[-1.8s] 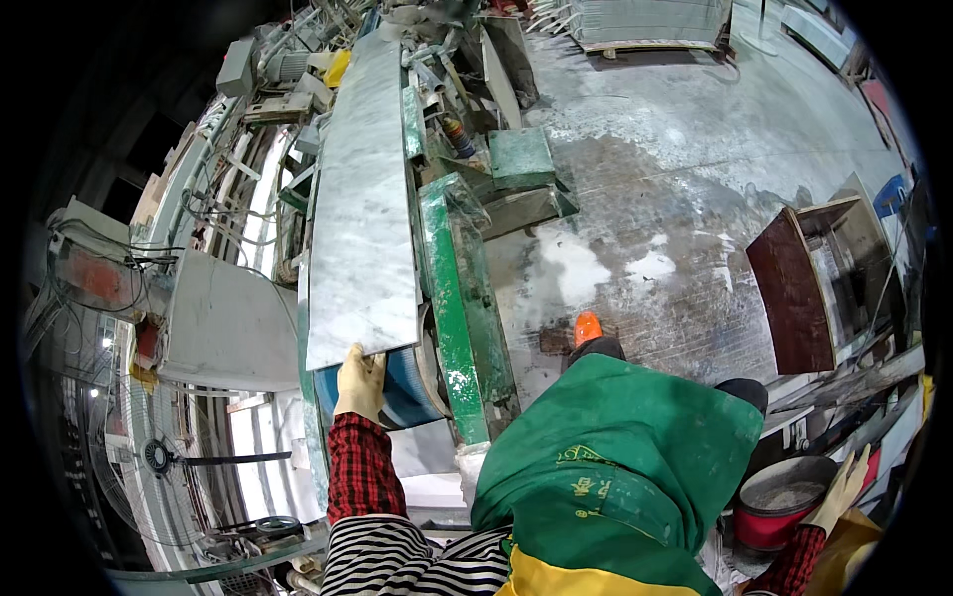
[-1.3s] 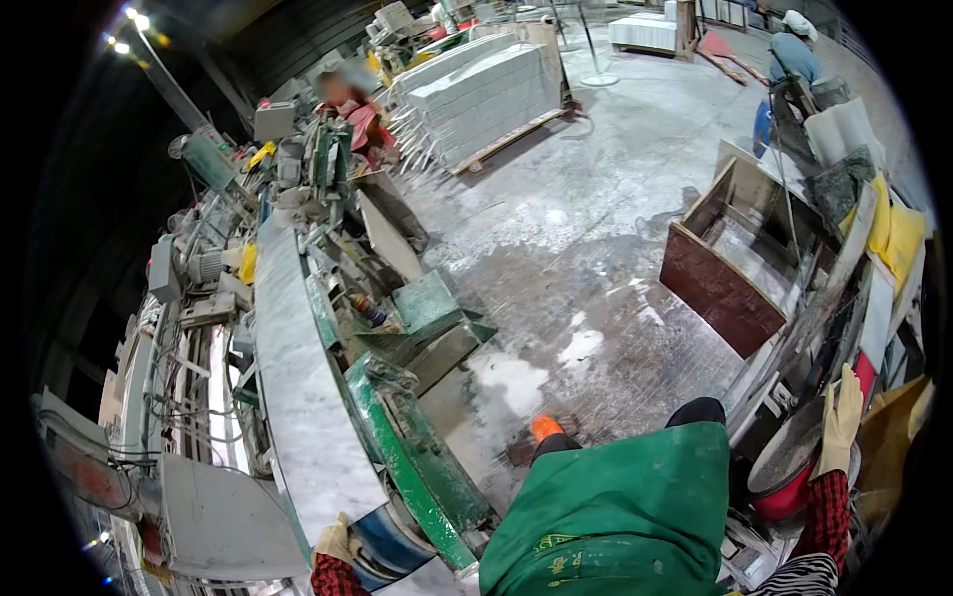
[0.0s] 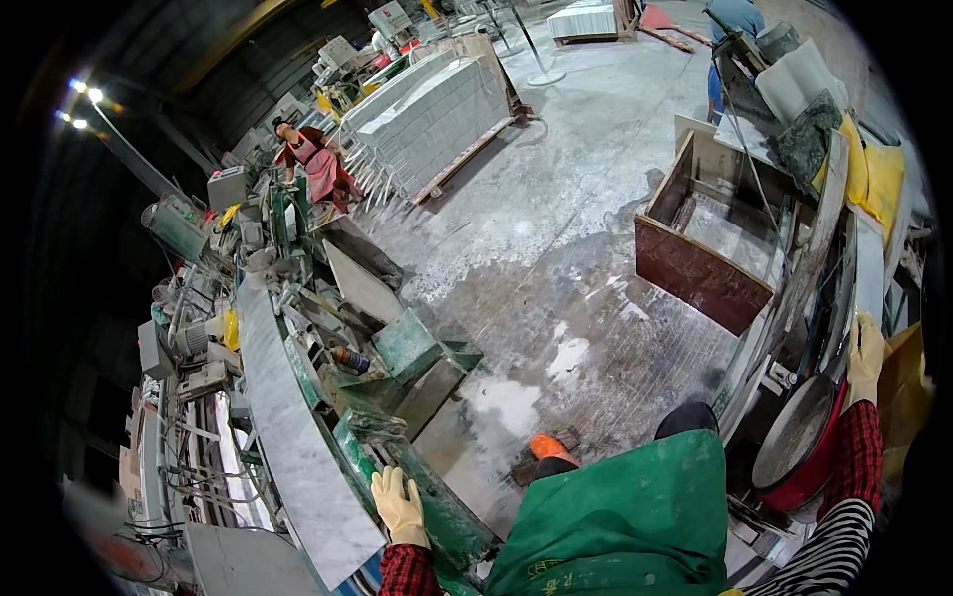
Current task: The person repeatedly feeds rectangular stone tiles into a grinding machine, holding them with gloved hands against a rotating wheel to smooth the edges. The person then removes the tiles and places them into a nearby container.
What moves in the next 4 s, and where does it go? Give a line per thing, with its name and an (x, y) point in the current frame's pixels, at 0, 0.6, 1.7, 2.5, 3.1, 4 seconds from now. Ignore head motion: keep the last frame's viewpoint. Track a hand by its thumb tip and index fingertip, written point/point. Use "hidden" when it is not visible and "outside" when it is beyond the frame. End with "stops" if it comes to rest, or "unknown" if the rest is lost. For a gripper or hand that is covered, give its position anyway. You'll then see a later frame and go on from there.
left hand: (411, 484)/(401, 471) (412, 483)/(403, 472) (413, 485)/(407, 475) (413, 485)/(405, 475) (408, 475)/(397, 466) (389, 478)/(378, 461)
right hand: (858, 324)/(862, 311) (859, 330)/(864, 312) (859, 343)/(863, 324) (856, 356)/(860, 337) (843, 353)/(849, 338) (840, 361)/(846, 348)

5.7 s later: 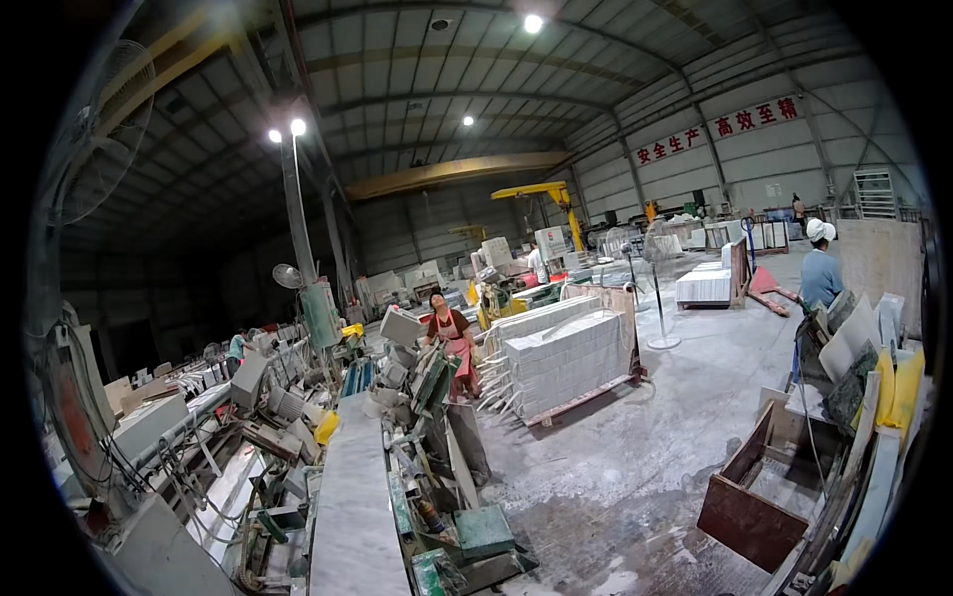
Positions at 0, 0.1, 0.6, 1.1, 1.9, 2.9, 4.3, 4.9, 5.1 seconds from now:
white marble tile: (873, 510) (873, 510) (873, 510) (867, 496) outside outside hidden hidden hidden
left hand: outside outside outside outside/(473, 595) outside outside outside outside outside

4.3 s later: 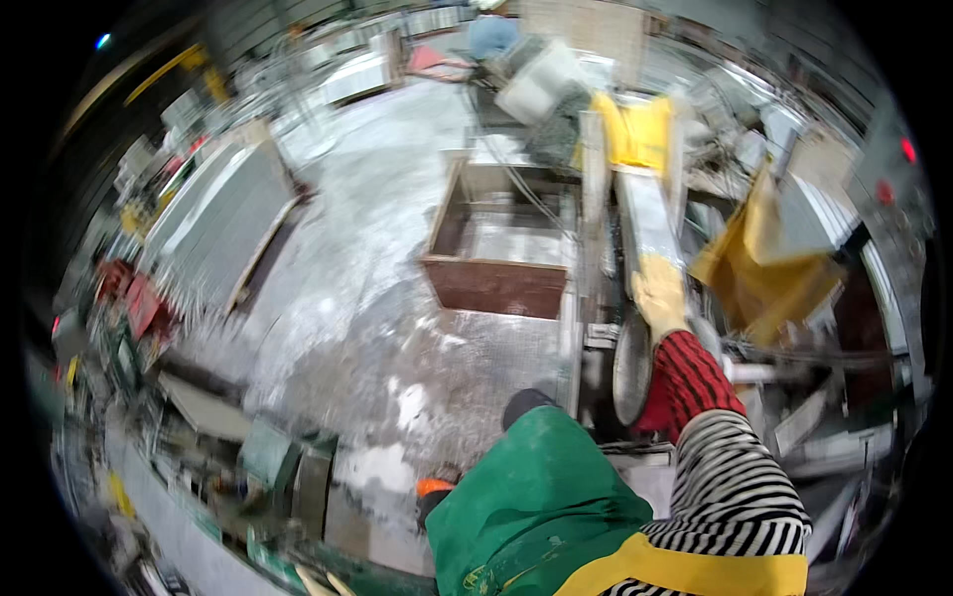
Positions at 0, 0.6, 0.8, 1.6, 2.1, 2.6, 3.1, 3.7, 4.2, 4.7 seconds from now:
white marble tile: (649, 226) (649, 226) (649, 226) (649, 226) (649, 226) (652, 256) (658, 270) (376, 358) outside outside
left hand: (324, 580)/(302, 573) (343, 575)/(329, 569) (346, 573)/(334, 567) (347, 574)/(339, 574) (351, 580)/(340, 578) (350, 574)/(341, 571) (346, 573)/(335, 568) (337, 522)/(336, 495) outside outside
right hand: (636, 274)/(642, 262) (635, 285)/(643, 265) (639, 287)/(647, 266) (645, 296)/(652, 273) (632, 299)/(642, 285) (647, 306)/(659, 278) (652, 319)/(666, 275) (447, 400)/(403, 354) (345, 537)/(299, 529) (562, 273)/(560, 264)

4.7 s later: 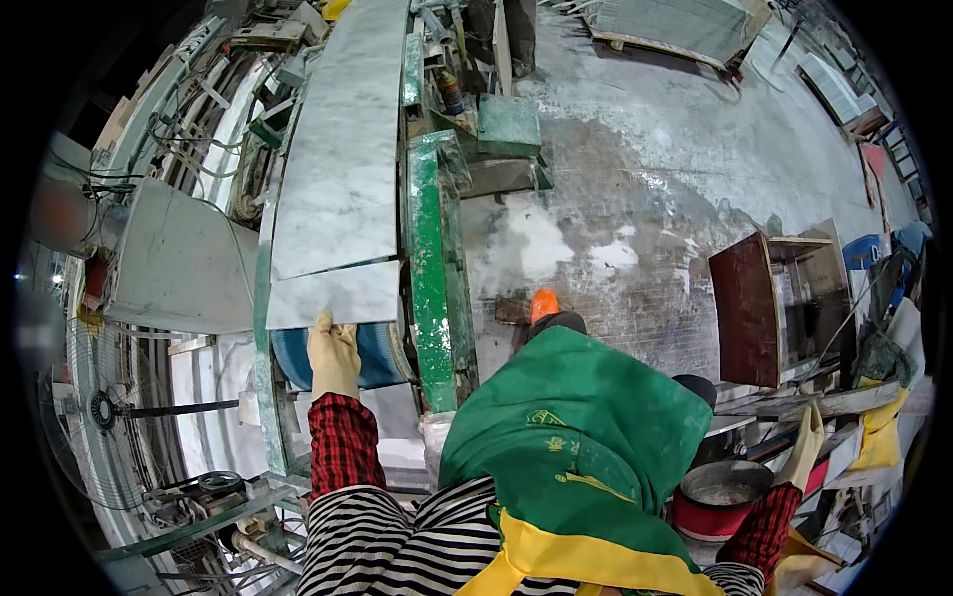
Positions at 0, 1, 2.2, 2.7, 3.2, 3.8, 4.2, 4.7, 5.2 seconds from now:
white marble tile: (334, 295) (342, 287) (353, 274) stops
left hand: (326, 309)/(329, 314) (310, 306)/(323, 311) (360, 288)/(343, 272) (466, 275)/(469, 244) (465, 272)/(468, 250) (463, 274)/(465, 255) (465, 273)/(465, 255) (464, 274)/(465, 258) (455, 274)/(459, 257)
right hand: (811, 408)/(811, 401) (781, 491)/(790, 494) (786, 492)/(799, 491) (788, 474)/(798, 472) (784, 479)/(793, 477) (779, 480)/(788, 479) (793, 485)/(803, 484) (790, 482)/(802, 483) (786, 489)/(799, 489)

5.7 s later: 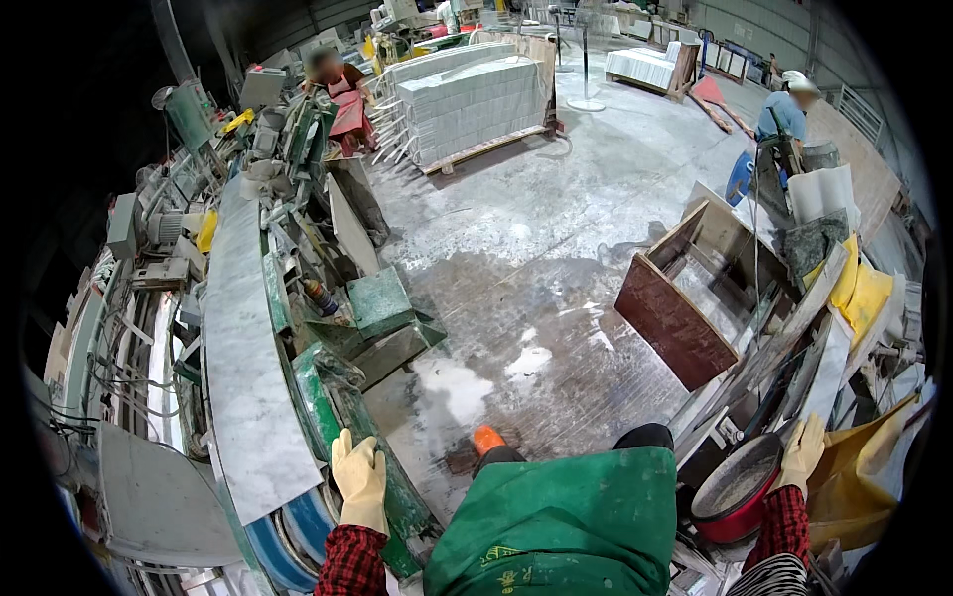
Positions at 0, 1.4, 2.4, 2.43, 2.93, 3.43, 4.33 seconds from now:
white marble tile: (823, 383) (823, 383) (823, 383) (823, 383) (814, 414) (822, 407) (344, 414)
left hand: (379, 457)/(372, 443) (378, 456)/(373, 442) (381, 458)/(373, 442) (381, 458)/(373, 442) (379, 458)/(373, 443) (373, 450)/(355, 429) (368, 442)/(364, 424)
right hand: (802, 425)/(816, 415) (791, 444)/(807, 431) (784, 457)/(801, 443) (784, 457)/(801, 444) (783, 447)/(804, 434) (802, 433)/(821, 412) (443, 447)/(409, 437)

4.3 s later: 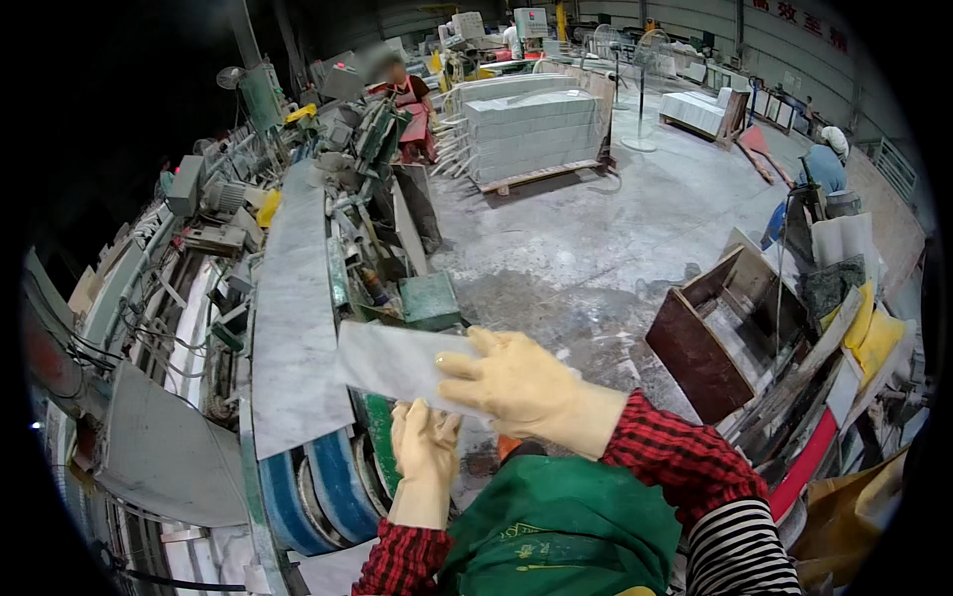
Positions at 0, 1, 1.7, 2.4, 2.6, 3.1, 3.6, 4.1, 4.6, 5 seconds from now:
white marble tile: (410, 367) (314, 471) (313, 456) hidden hidden hidden hidden hidden hidden hidden
left hand: (422, 400)/(420, 385) (309, 484)/(310, 486) (300, 459)/(316, 472) (355, 446)/(345, 430) (390, 439)/(388, 415) (383, 431)/(380, 417) (383, 433)/(380, 418) (389, 435)/(384, 420) stops
right hand: (494, 406)/(467, 390) (771, 398)/(770, 379) (771, 409)/(771, 400) (786, 423)/(792, 419) (781, 427)/(787, 425) (783, 428)/(789, 423) (782, 432)/(789, 426) (775, 438)/(784, 431) (792, 414)/(806, 408) (796, 417)/(805, 413)

